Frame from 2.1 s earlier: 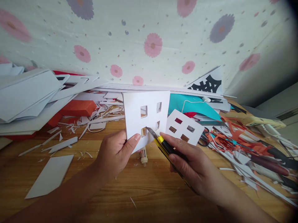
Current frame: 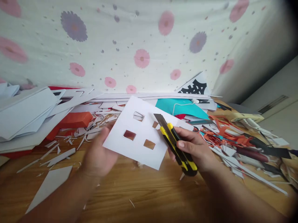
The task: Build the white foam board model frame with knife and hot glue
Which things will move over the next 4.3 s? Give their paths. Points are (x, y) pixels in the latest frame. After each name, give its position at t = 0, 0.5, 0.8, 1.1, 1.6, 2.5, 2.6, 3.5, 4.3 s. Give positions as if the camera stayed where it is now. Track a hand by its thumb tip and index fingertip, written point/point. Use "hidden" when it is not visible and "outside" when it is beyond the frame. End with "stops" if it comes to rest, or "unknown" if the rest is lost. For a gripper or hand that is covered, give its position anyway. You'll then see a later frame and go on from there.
white foam board panel with four windows: (140, 132) (152, 186) (160, 178) (165, 193) (162, 203) (149, 178) (142, 166) (144, 169) (144, 170)
yellow and black utility knife: (176, 144) (177, 156) (201, 132) (215, 115) (188, 145) (197, 139) (183, 139) (173, 149) (172, 152)
cream multicolor pen: (138, 155) (138, 155) (138, 155) (138, 155) (131, 143) (106, 141) stops
left hand: (107, 123)/(122, 120) (144, 174)/(146, 168) (153, 172)/(152, 174) (147, 163)/(138, 172) (149, 184)/(142, 170) (141, 164)/(126, 167) (134, 155)/(120, 157) (134, 157)/(132, 154) (133, 156)/(130, 162)
right hand: (175, 144)/(162, 129) (179, 160)/(162, 149) (200, 122)/(196, 109) (226, 117)/(192, 116) (169, 147)/(170, 139) (172, 143)/(173, 140) (164, 142)/(162, 135) (148, 151)/(146, 146) (146, 152)/(144, 147)

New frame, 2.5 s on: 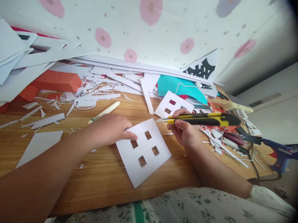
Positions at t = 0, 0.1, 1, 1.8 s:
white foam board panel with four windows: (144, 149) (138, 139) (139, 141) (140, 143)
yellow and black utility knife: (201, 120) (187, 117) (174, 126) (173, 129)
left hand: (138, 137)/(122, 138) (131, 128)/(115, 129) (130, 130)/(128, 128) (129, 130)/(126, 134)
right hand: (174, 121)/(175, 118) (167, 119)/(165, 112) (146, 126)/(145, 121) (144, 127)/(143, 122)

